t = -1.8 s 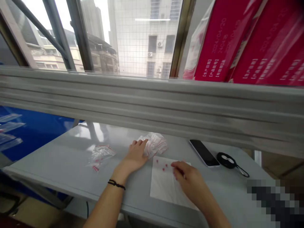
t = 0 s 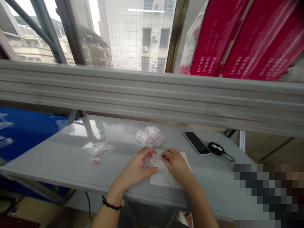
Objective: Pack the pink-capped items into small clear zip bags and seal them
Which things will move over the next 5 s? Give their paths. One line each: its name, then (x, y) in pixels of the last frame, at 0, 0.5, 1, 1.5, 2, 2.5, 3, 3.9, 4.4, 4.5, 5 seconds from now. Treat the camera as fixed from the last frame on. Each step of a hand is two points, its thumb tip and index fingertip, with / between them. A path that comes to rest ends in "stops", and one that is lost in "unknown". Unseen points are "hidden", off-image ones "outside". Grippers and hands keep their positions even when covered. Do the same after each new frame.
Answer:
small clear zip bag with red seal: (149, 161) (148, 160) (148, 161) (148, 160) (147, 160) (147, 159) (146, 159) (144, 157) (148, 160) stops
white paper tissue: (170, 169) (170, 169) (170, 169) (170, 169) (170, 169) (170, 169) (170, 169) (170, 169) (165, 173) stops
left hand: (158, 169)/(158, 154) (156, 167)/(157, 153) (157, 169)/(159, 154) (155, 164)/(157, 152) (156, 164)/(157, 153) (155, 164)/(156, 152) (154, 163)/(155, 151) (152, 161)/(153, 150) (155, 165)/(157, 153) (156, 165)/(158, 154) (156, 165)/(159, 157)
right hand: (164, 156)/(161, 158) (164, 152)/(160, 155) (164, 155)/(157, 154) (181, 157)/(176, 157) (179, 158)/(176, 161) (174, 155)/(172, 158) (173, 155)/(170, 155) (167, 153)/(164, 155) (163, 152)/(159, 154) (163, 153)/(159, 155) (154, 157)/(150, 160)

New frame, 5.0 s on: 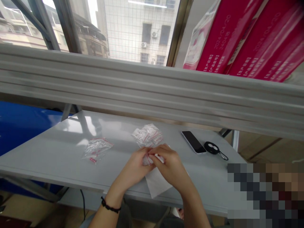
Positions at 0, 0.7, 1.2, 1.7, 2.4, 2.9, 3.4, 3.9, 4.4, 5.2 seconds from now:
small clear zip bag with red seal: (148, 160) (149, 178) (146, 174) (145, 172) (148, 175) (144, 163) (130, 158) (131, 155) (117, 153) (140, 158)
left hand: (154, 163)/(158, 155) (150, 186)/(157, 177) (148, 181)/(155, 170) (149, 178)/(154, 167) (150, 181)/(156, 170) (154, 172)/(156, 153) (132, 143)/(136, 137) (128, 140)/(134, 133) (114, 138)/(121, 133) (143, 152)/(142, 154)
right hand: (153, 155)/(148, 159) (174, 153)/(169, 153) (175, 154)/(172, 154) (179, 157)/(176, 159) (153, 147)/(153, 149) (163, 148)/(161, 151) (176, 160)/(173, 163) (182, 155)/(176, 155) (139, 166)/(138, 167) (169, 155)/(165, 155)

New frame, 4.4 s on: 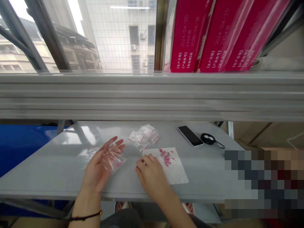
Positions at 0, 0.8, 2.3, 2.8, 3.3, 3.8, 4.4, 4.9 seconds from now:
small clear zip bag with red seal: (113, 158) (137, 160) (154, 169) (155, 173) (156, 172) (96, 160) (100, 158) (104, 156)
left hand: (109, 144)/(115, 138) (138, 154)/(139, 156) (150, 161)/(150, 167) (155, 164)/(154, 170) (147, 161)/(145, 170) (90, 154)/(92, 153) (111, 141)/(111, 130) (140, 142)/(146, 136)
right hand: (138, 168)/(137, 169) (167, 152)/(163, 154) (160, 163)/(160, 165) (156, 165)/(156, 170) (168, 159)/(171, 167) (189, 149)/(189, 154) (190, 147)/(188, 154) (192, 147)/(191, 152)

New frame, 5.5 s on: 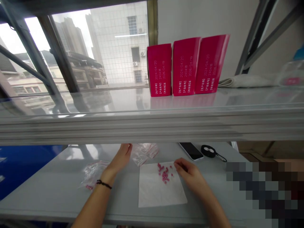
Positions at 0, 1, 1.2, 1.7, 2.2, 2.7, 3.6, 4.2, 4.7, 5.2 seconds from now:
small clear zip bag with red seal: (131, 150) (152, 178) (151, 180) (154, 183) (155, 185) (146, 181) (144, 184) (144, 185) (147, 186) (148, 187)
left hand: (132, 146)/(137, 143) (159, 191)/(155, 164) (158, 185)/(154, 163) (158, 191)/(159, 169) (162, 193)/(160, 173) (156, 185)/(151, 167) (155, 189)/(153, 171) (156, 191)/(154, 174) (159, 194)/(158, 177) (159, 194)/(159, 177)
right hand: (175, 164)/(174, 169) (157, 175)/(152, 176) (154, 176)/(150, 174) (154, 182)/(154, 191) (156, 185)/(157, 192) (179, 163)/(175, 159) (174, 168)/(172, 171) (173, 166)/(170, 168) (154, 181)/(149, 182) (156, 180)/(147, 179)

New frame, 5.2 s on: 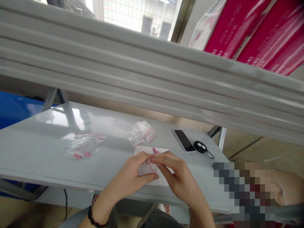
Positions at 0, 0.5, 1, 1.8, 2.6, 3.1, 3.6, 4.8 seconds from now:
small clear zip bag with red seal: (146, 168) (138, 161) (139, 162) (138, 160) (132, 155) (150, 172) (149, 169) (149, 168)
left hand: (158, 176)/(160, 161) (149, 164)/(149, 152) (149, 165)/(149, 154) (148, 164)/(148, 153) (141, 154)/(145, 152) (162, 180)/(163, 172) (160, 176)/(162, 165) (150, 155)/(152, 159)
right hand: (159, 164)/(149, 161) (171, 152)/(166, 151) (164, 157)/(158, 155) (165, 156)/(161, 157) (166, 155)/(162, 155) (160, 166)/(157, 166) (159, 166)/(152, 165) (157, 160)/(155, 161)

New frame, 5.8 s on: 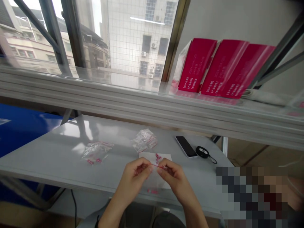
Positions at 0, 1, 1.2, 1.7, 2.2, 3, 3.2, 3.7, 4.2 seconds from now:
small clear zip bag with red seal: (154, 180) (147, 175) (108, 164) (107, 152) stops
small clear zip bag with red seal: hidden hidden hidden hidden (147, 140) (150, 148) (156, 164) (150, 170) (144, 173)
left hand: (154, 166)/(153, 172) (137, 161)/(136, 169) (109, 149)/(110, 155) (131, 140)/(132, 135) (146, 139)/(151, 136) (145, 144)/(145, 144) (149, 158)/(150, 159) (150, 164)/(152, 166) (152, 184)/(155, 161)
right hand: (157, 168)/(159, 173) (162, 167)/(165, 173) (174, 162)/(173, 168) (177, 161)/(175, 167) (181, 162)/(178, 167) (179, 159)/(177, 158) (168, 165)/(164, 158) (158, 168)/(151, 163) (154, 180)/(149, 183)

